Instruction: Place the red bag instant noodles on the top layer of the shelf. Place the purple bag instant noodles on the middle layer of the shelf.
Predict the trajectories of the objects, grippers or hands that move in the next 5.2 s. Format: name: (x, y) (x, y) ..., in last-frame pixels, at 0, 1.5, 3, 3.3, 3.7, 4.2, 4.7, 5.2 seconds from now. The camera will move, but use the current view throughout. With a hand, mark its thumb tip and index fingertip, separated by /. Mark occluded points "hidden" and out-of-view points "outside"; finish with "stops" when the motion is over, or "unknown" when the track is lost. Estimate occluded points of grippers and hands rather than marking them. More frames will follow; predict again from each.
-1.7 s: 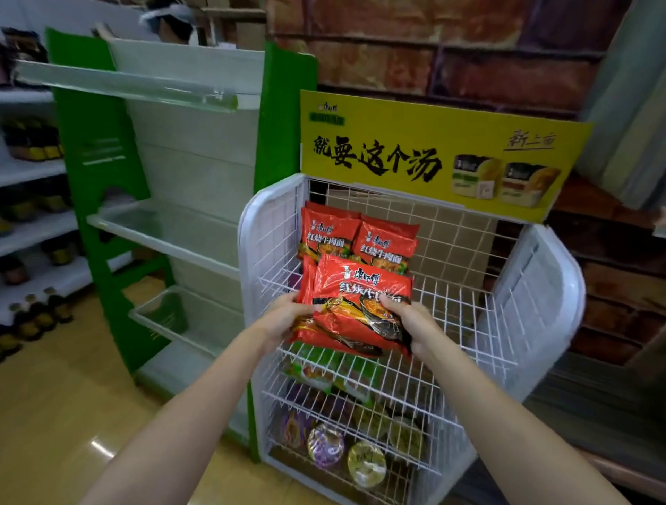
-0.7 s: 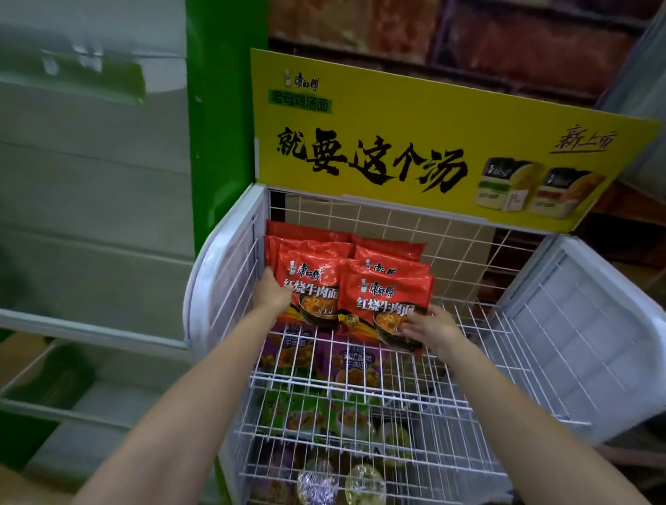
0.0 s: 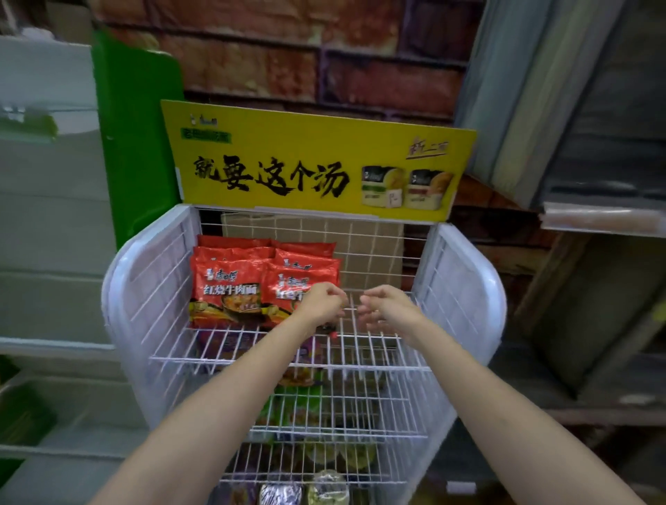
left hand: (343, 301)/(349, 302) outside outside outside outside outside outside outside
right hand: (361, 299)/(362, 298) outside outside outside outside outside outside outside

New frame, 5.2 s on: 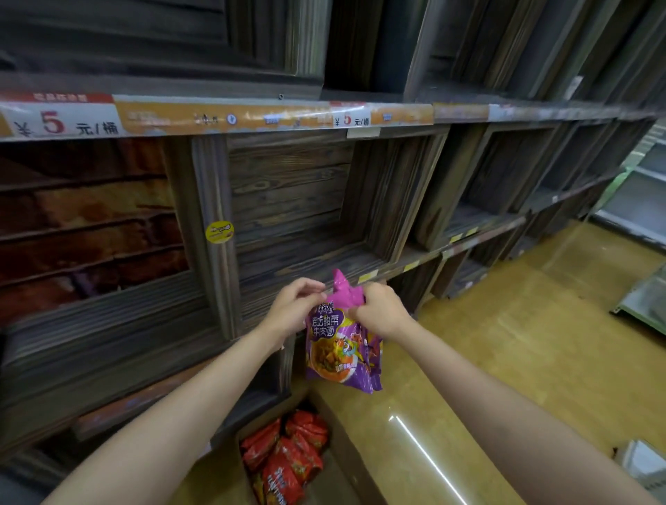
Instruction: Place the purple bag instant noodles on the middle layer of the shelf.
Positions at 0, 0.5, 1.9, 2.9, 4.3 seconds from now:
purple instant noodle bag: (335, 338) (333, 298) (381, 390) (455, 488) hidden
purple instant noodle bag: (368, 349) (358, 351) (330, 390) (328, 497) hidden
left hand: (327, 297)/(329, 290) (308, 275)/(336, 294) (332, 351)/(347, 370) outside/(349, 498) unknown
right hand: (348, 309)/(358, 312) (358, 262)/(356, 255) (392, 386)/(399, 377) (473, 480)/(452, 451) unknown

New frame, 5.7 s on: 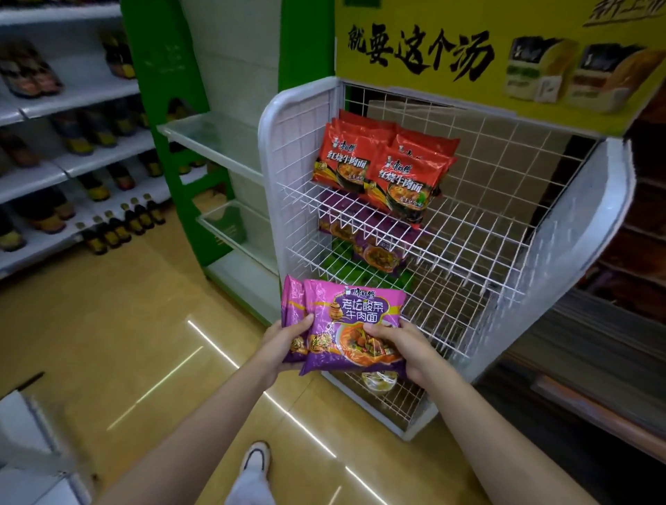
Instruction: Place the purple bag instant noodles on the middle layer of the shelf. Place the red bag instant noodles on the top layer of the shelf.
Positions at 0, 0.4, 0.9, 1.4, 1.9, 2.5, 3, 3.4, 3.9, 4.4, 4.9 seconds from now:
purple instant noodle bag: (355, 328) (292, 258) (319, 278) (327, 275) (317, 245) (344, 242) (353, 254) (353, 259) (371, 265) (371, 265) hidden
purple instant noodle bag: (296, 318) (269, 262) (299, 277) (312, 270) (311, 242) (330, 230) (327, 232) (329, 235) (329, 235) (329, 235) hidden
left hand: (316, 318)/(312, 320) (287, 268)/(287, 276) (312, 288)/(314, 294) (319, 279)/(321, 286) (324, 244)/(324, 253) (326, 228)/(327, 219) (321, 247)/(316, 220) (368, 271)/(368, 262) (433, 328)/(437, 325) (554, 389)/(557, 386) outside
right hand: (360, 329)/(370, 320) (317, 289)/(328, 286) (337, 312)/(350, 312) (342, 301)/(350, 299) (345, 269)/(351, 268) (371, 256)/(376, 253) (372, 267)/(398, 274) (382, 277)/(403, 280) (440, 334)/(447, 340) (586, 412)/(597, 416) outside

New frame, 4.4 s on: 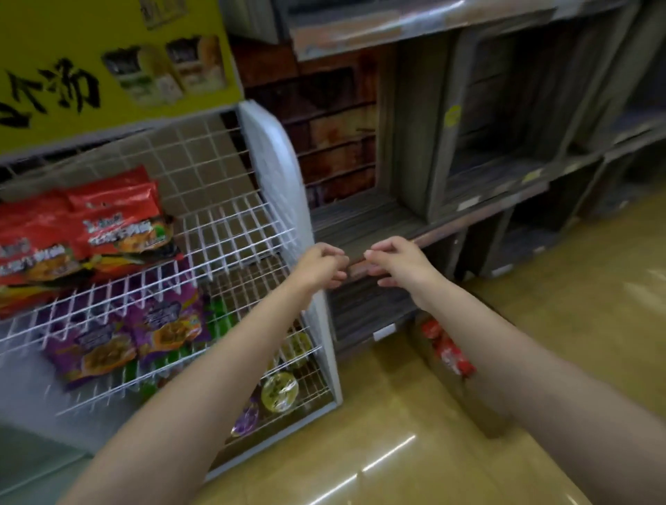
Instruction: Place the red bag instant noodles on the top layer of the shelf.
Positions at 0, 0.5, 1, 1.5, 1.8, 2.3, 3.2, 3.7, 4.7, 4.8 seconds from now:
red instant noodle bag: hidden (449, 359) (449, 359) (449, 359) (449, 359) (449, 359) (456, 358) (503, 308) (623, 189) outside
red instant noodle bag: hidden hidden hidden hidden (478, 313) (478, 313) (467, 323) (528, 277) hidden hidden
left hand: (346, 259)/(345, 256) (555, 227)/(554, 229) (514, 234)/(518, 234) (498, 277)/(502, 277) (500, 313)/(505, 310) (469, 353)/(470, 353) (459, 349)/(463, 348) (494, 288)/(502, 285) (647, 165)/(601, 179) outside/(654, 146)
right hand: (364, 252)/(369, 250) (569, 224)/(573, 223) (539, 214)/(540, 212) (533, 268)/(528, 265) (511, 308)/(511, 305) (479, 351)/(477, 349) (465, 351)/(462, 350) (514, 297)/(511, 294) outside outside

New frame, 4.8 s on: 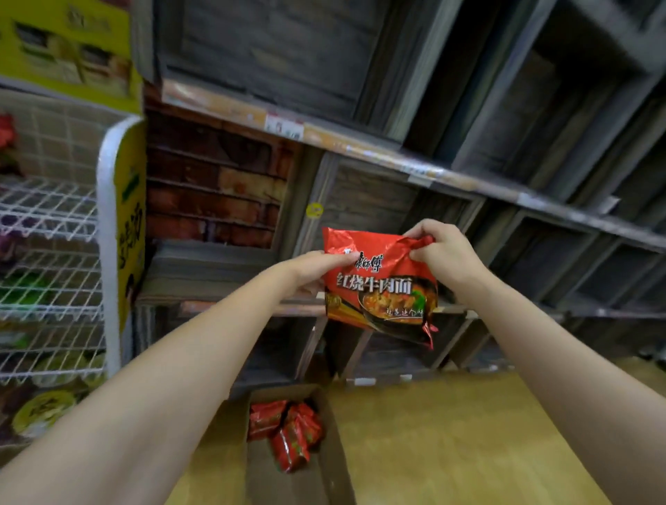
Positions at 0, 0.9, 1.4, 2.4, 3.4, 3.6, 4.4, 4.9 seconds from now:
red instant noodle bag: (380, 284) (521, 161) (585, 169) (291, 103) outside outside outside outside
red instant noodle bag: hidden hidden (564, 233) (125, 98) outside outside outside outside
left hand: (361, 256)/(354, 270) (567, 129)/(536, 141) outside/(578, 156) (171, 106)/(143, 102) outside outside outside outside
right hand: (412, 253)/(399, 243) (637, 119)/(626, 98) outside/(629, 183) (320, 98)/(317, 109) outside outside outside outside

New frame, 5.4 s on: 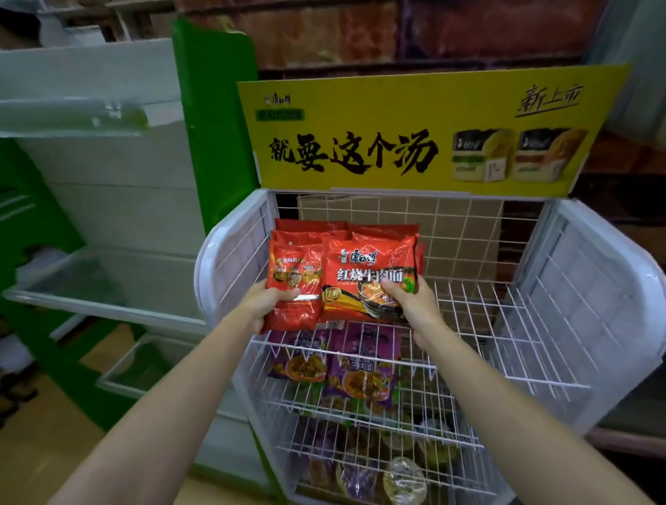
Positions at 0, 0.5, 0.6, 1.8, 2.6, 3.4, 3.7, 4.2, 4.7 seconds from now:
red instant noodle bag: (368, 279) (371, 293) (372, 294) (375, 297) (375, 297) (375, 297) (375, 297) hidden hidden
red instant noodle bag: (296, 284) (315, 287) (317, 287) (360, 262) (338, 283) (307, 283) (307, 283) hidden hidden
left hand: (303, 297)/(295, 286) (301, 290)/(293, 278) (297, 289)/(289, 277) (298, 271)/(294, 246) (293, 303)/(309, 290) (486, 345)/(495, 335) outside outside outside
right hand: (379, 277)/(395, 271) (376, 296)/(398, 292) (379, 297)/(400, 292) (346, 239)/(315, 256) (277, 240)/(288, 234) (503, 320)/(509, 315) outside outside outside

